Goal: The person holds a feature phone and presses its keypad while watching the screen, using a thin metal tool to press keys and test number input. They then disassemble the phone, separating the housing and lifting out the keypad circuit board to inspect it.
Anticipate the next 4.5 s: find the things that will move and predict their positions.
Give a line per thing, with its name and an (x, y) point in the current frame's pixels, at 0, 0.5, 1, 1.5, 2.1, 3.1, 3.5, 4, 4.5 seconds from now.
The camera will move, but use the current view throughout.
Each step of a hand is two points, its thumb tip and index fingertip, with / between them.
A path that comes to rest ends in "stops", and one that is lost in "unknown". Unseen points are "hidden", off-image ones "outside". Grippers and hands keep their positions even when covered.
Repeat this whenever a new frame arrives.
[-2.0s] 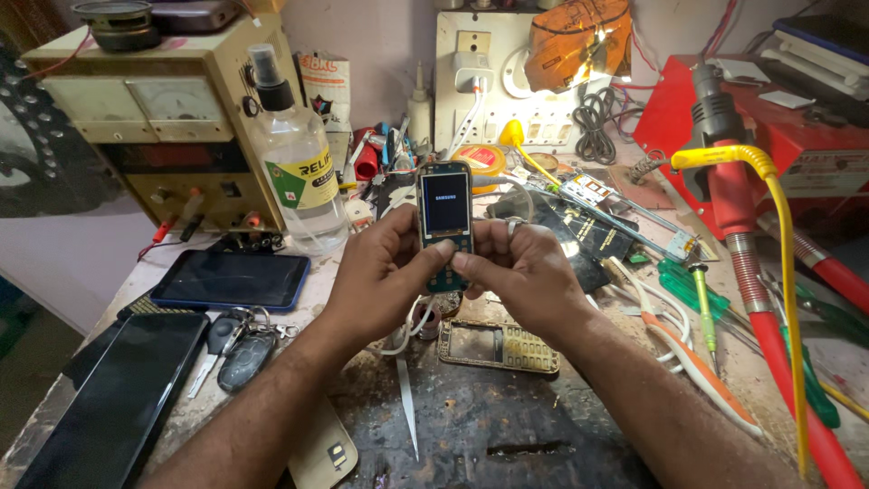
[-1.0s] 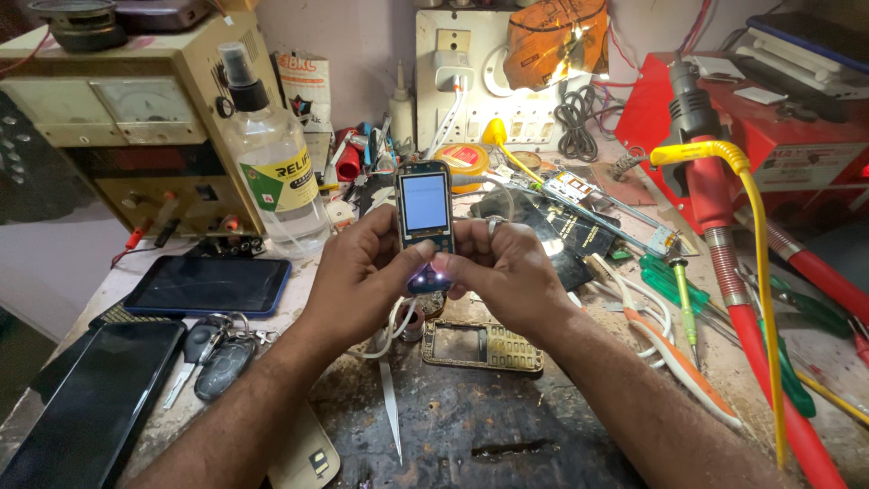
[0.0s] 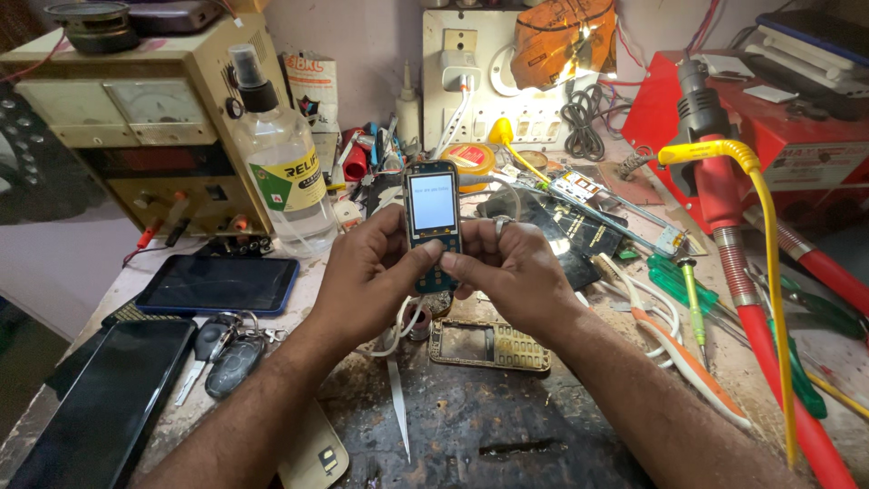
feature phone with exposed blue keypad board: (434, 227) (432, 227) (433, 228) (438, 226) (437, 215) (454, 214) (449, 211) (448, 212) (457, 209)
dark metal tweezers: hidden hidden hidden hidden (588, 361) (588, 361) (588, 361) (588, 361) (608, 342)
left hand: (432, 248)/(432, 232) (431, 250)/(432, 234) (433, 250)/(433, 236) (437, 246)/(436, 233) (438, 237)/(437, 223) (453, 234)/(450, 224) (450, 232)/(449, 220) (449, 234)/(449, 221) (457, 230)/(456, 218)
right hand: (446, 261)/(438, 247) (446, 261)/(438, 247) (448, 262)/(439, 248) (453, 261)/(443, 246) (510, 210)/(495, 203) (549, 443)/(549, 394) (556, 450)/(560, 396) (590, 417)/(606, 367) (634, 364)/(645, 348)

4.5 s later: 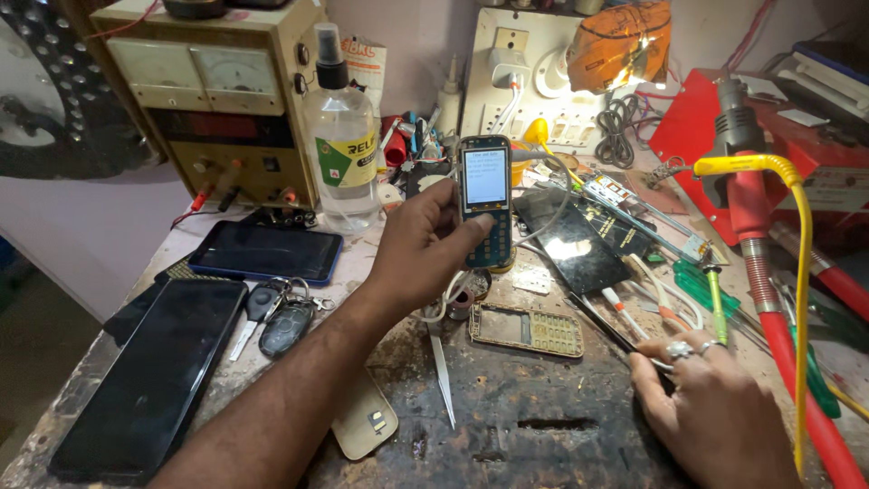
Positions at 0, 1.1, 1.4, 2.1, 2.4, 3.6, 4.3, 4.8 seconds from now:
dark metal tweezers: (621, 342) (607, 290) (593, 277) (603, 278) (607, 276) (606, 299) (585, 304) (587, 317)
left hand: (485, 223)/(485, 211) (487, 221)/(489, 205) (490, 220)/(491, 207) (487, 217)/(489, 202) (486, 215)/(487, 201) (485, 211)/(490, 190) (487, 213)/(491, 194) (490, 215)/(493, 198)
right hand: (640, 367)/(651, 353) (539, 256)/(546, 249) (537, 251)/(545, 241) (544, 254)/(556, 246) (548, 270)/(558, 263) (543, 279)/(553, 273) (528, 287)/(535, 278) (521, 291)/(531, 283)

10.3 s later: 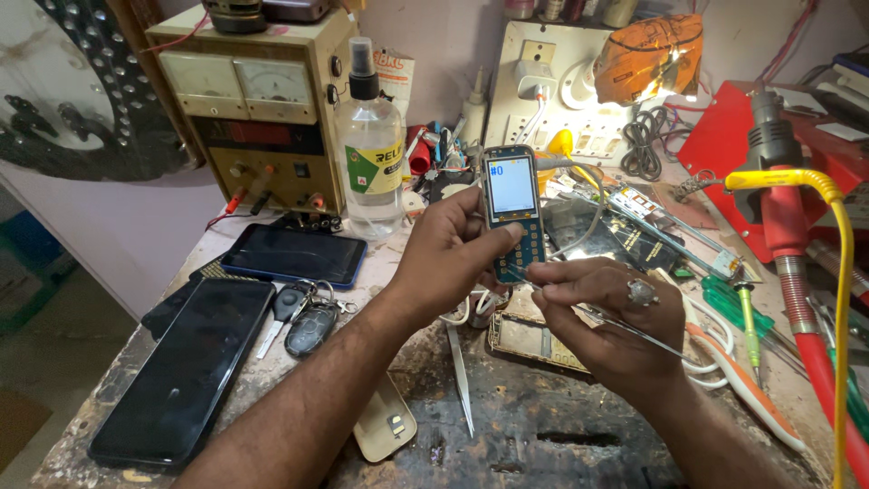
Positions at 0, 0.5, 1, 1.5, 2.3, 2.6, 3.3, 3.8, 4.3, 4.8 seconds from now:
dark metal tweezers: (596, 315) (597, 315) (616, 309) (609, 307) (627, 303) (628, 302) (628, 300) (616, 306) stops
right hand: (541, 303)/(554, 292) (538, 301)/(553, 291) (554, 292)/(570, 287) (554, 294)/(569, 287) (564, 285)/(579, 282) (563, 286)/(578, 281) (563, 282)/(579, 279) (555, 288)/(571, 283) stops

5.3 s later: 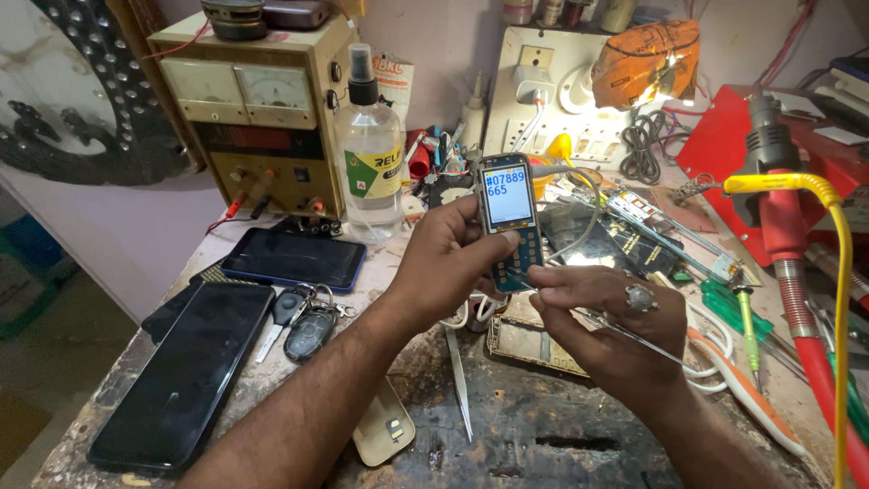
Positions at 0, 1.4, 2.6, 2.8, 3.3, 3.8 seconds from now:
right hand: (540, 307)/(548, 293) (535, 301)/(543, 289) (535, 302)/(546, 287) (536, 302)/(546, 288) (549, 292)/(562, 283) (547, 292)/(561, 283)

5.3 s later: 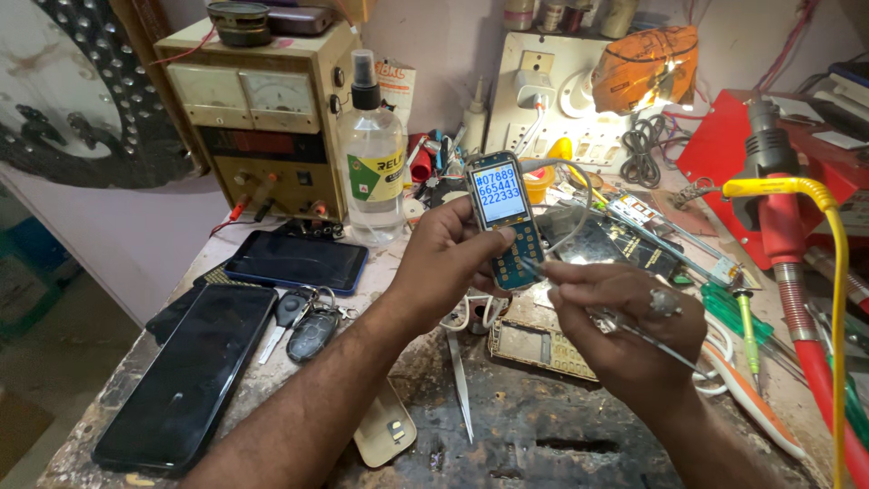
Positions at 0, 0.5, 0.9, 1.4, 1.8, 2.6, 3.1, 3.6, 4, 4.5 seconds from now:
dark metal tweezers: (618, 322) (600, 329) (600, 327) (600, 327) (599, 327) (598, 325) (640, 306) (635, 307) (634, 308) (610, 322)
right hand: (553, 297)/(567, 292) (543, 319)/(557, 307) (543, 319)/(557, 309) (542, 320)/(557, 310) (543, 318)/(556, 311) (544, 320)/(556, 313) (574, 286)/(593, 281) (569, 286)/(588, 284) (568, 286)/(587, 285) (553, 303)/(565, 293)

